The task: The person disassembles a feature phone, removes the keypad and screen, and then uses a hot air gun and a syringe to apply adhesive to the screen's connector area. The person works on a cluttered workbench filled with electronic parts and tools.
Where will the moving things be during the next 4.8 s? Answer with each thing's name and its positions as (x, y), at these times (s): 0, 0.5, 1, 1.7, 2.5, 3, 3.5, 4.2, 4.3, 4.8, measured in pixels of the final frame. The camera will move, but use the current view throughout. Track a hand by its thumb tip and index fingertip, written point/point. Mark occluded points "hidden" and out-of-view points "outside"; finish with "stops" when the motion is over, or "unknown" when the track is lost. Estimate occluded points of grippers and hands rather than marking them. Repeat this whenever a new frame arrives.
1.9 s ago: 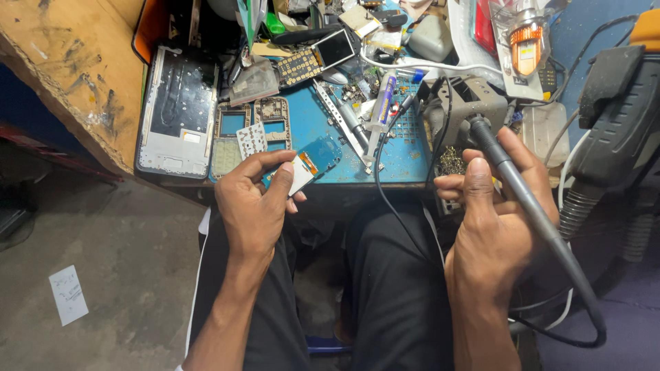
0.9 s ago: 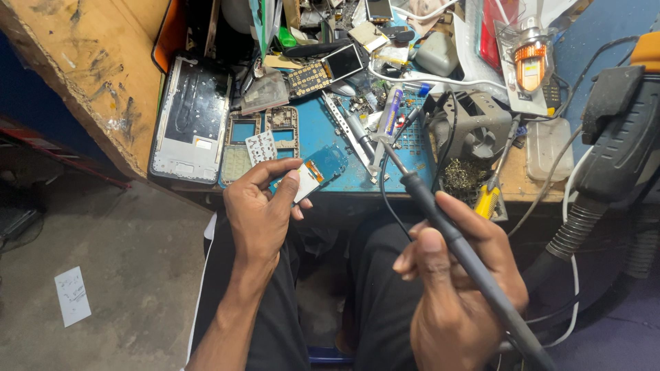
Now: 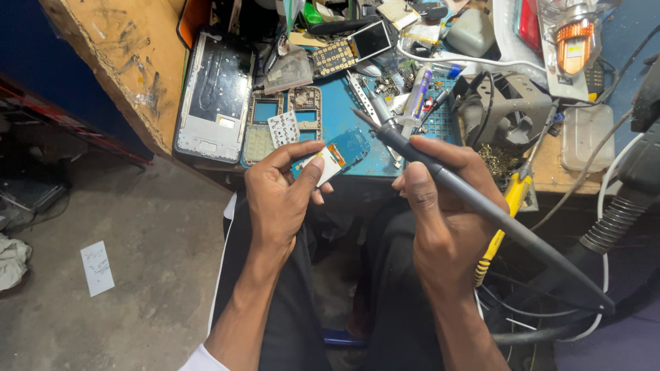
dark gray soldering iron: (454, 183) (447, 207) (440, 210) (435, 211) (433, 214) (434, 215) (441, 214) (444, 212) stops
left hand: (322, 161)/(323, 145) (320, 165)/(323, 149) (321, 167)/(324, 148) (320, 164)/(316, 151) (320, 164)/(314, 151) (319, 164)/(305, 152) (322, 161)/(314, 143) (333, 182)/(317, 139) (336, 183)/(320, 138) (336, 182)/(322, 146)
right hand: (410, 165)/(420, 143) (398, 187)/(406, 173) (386, 189)/(397, 175) (383, 188)/(396, 177) (380, 193)/(395, 181) (381, 194)/(396, 183) (391, 193)/(403, 182) (394, 190)/(407, 181) stops

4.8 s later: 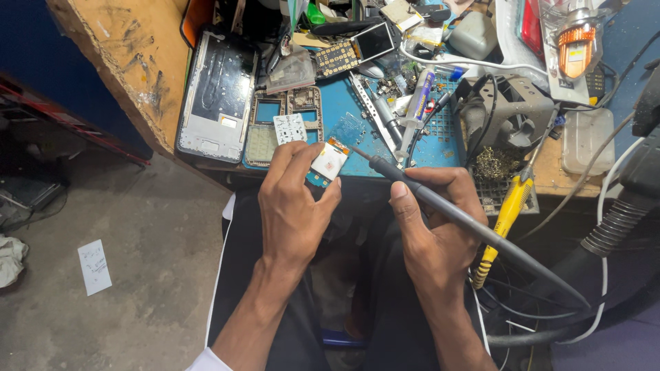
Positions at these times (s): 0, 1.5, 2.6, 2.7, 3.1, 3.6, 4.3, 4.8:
dark gray soldering iron: (449, 209) (432, 188) (438, 194) (438, 193) (442, 198) (445, 200) (444, 200) (434, 194)
right hand: (397, 186)/(411, 177) (379, 171)/(389, 160) (386, 175)/(397, 163) (387, 175)/(397, 163) (390, 176)/(402, 165) (397, 179)/(406, 168) (395, 180)/(403, 170) (384, 175)/(394, 164)

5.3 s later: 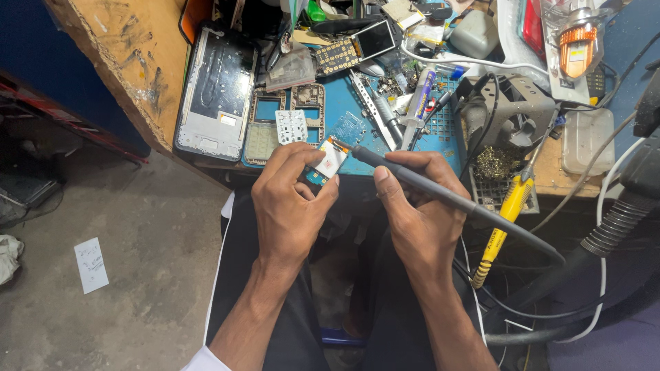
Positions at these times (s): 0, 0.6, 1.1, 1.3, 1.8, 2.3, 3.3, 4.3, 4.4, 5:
dark gray soldering iron: (430, 187) (430, 185) (437, 191) (442, 196) (441, 196) (448, 199) (428, 186) (443, 196) (445, 197) (450, 198)
right hand: (380, 169)/(390, 159) (380, 168)/(389, 158) (387, 173)/(398, 161) (392, 176)/(403, 166) (390, 176)/(402, 166) (397, 178)/(408, 169) (379, 170)/(388, 159) (391, 175)/(401, 165) (395, 176)/(405, 169) (397, 176)/(409, 168)

